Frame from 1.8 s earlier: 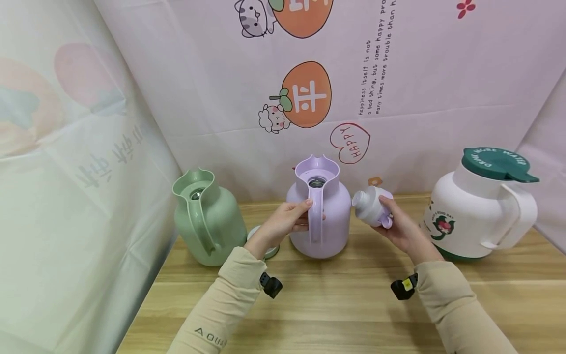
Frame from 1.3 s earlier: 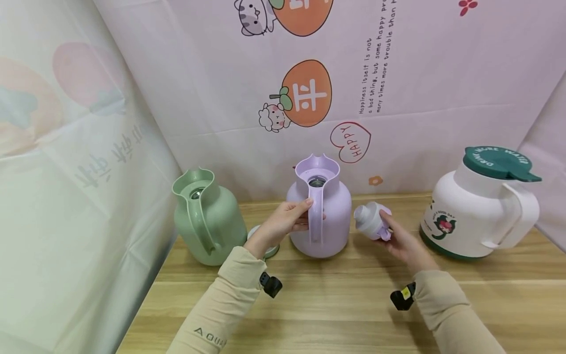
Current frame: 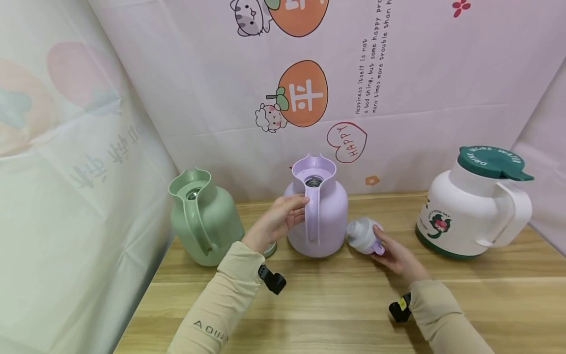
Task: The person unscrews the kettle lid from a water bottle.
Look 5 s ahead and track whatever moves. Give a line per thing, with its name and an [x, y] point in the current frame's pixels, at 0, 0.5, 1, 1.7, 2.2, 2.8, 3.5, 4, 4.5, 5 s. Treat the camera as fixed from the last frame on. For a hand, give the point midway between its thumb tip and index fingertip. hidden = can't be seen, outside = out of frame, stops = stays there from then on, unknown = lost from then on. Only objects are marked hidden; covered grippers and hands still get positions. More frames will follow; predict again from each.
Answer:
purple thermos kettle: [316, 209] [316, 209] [315, 209] [315, 208] [313, 205] [309, 200] stops
white and purple screw lid: [364, 236] [364, 237] [363, 238] [363, 241] [360, 237] [354, 228] stops
left hand: [316, 199] [317, 200] [316, 200] [316, 199] [314, 196] [309, 189] [308, 189] [305, 188] [306, 189] [296, 179]
right hand: [378, 231] [376, 232] [382, 233] [381, 236] [378, 233] [372, 225] [371, 228] [372, 230] [383, 226] [400, 209]

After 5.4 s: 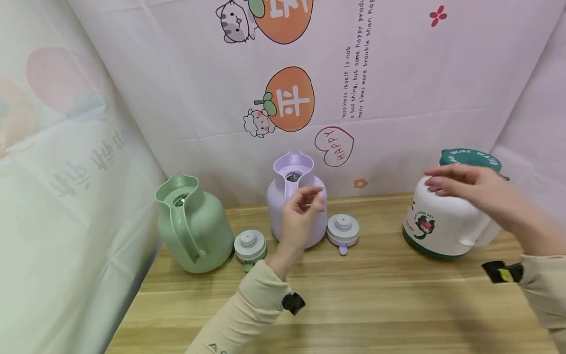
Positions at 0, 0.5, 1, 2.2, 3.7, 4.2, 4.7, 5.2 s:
white thermos kettle with green base: [447, 215] [447, 215] [447, 215] [444, 212] [419, 216] [404, 213] stops
dark green lid with white lettering: [471, 159] [471, 159] [470, 164] hidden [431, 166] [412, 165] stops
left hand: [329, 194] [417, 222] [460, 220] [475, 212] [444, 207] [424, 204] stops
right hand: [435, 179] [494, 146] [486, 155] unknown

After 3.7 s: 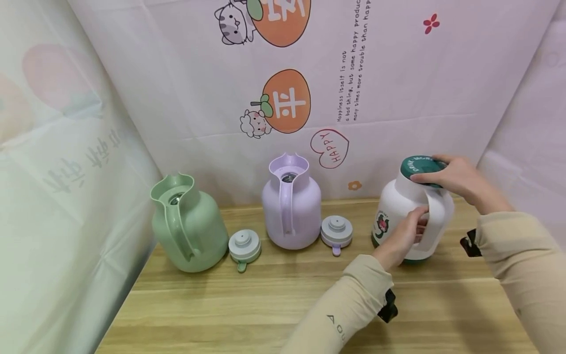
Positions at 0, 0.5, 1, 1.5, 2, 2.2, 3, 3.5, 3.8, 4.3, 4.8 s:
white thermos kettle with green base: [411, 217] [396, 214] stops
dark green lid with white lettering: [423, 169] [404, 168] stops
left hand: [435, 209] [416, 206] [412, 205] [414, 205] [418, 208] stops
right hand: [430, 164] [410, 163] [409, 163] [409, 164] [413, 170] [415, 169] [414, 168] [411, 163] [409, 171] stops

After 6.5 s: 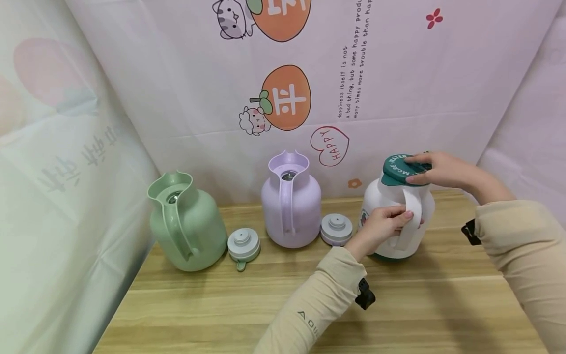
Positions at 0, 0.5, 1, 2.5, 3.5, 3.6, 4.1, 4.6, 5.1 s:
right hand: [411, 168] [414, 170] [422, 163] [405, 166] [407, 167] [410, 167] [416, 169] [422, 157] [409, 159]

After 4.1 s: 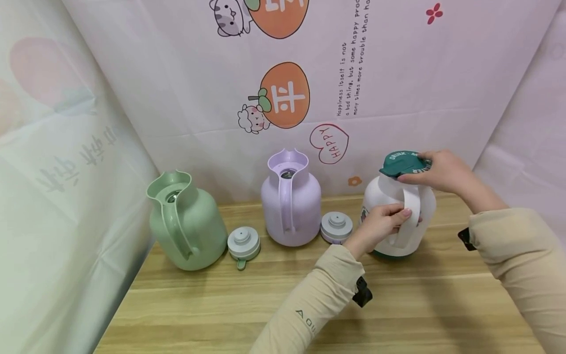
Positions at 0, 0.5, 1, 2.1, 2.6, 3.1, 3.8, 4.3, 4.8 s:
right hand: [416, 166] [422, 155] [409, 157] [408, 161] [409, 165] [410, 164] stops

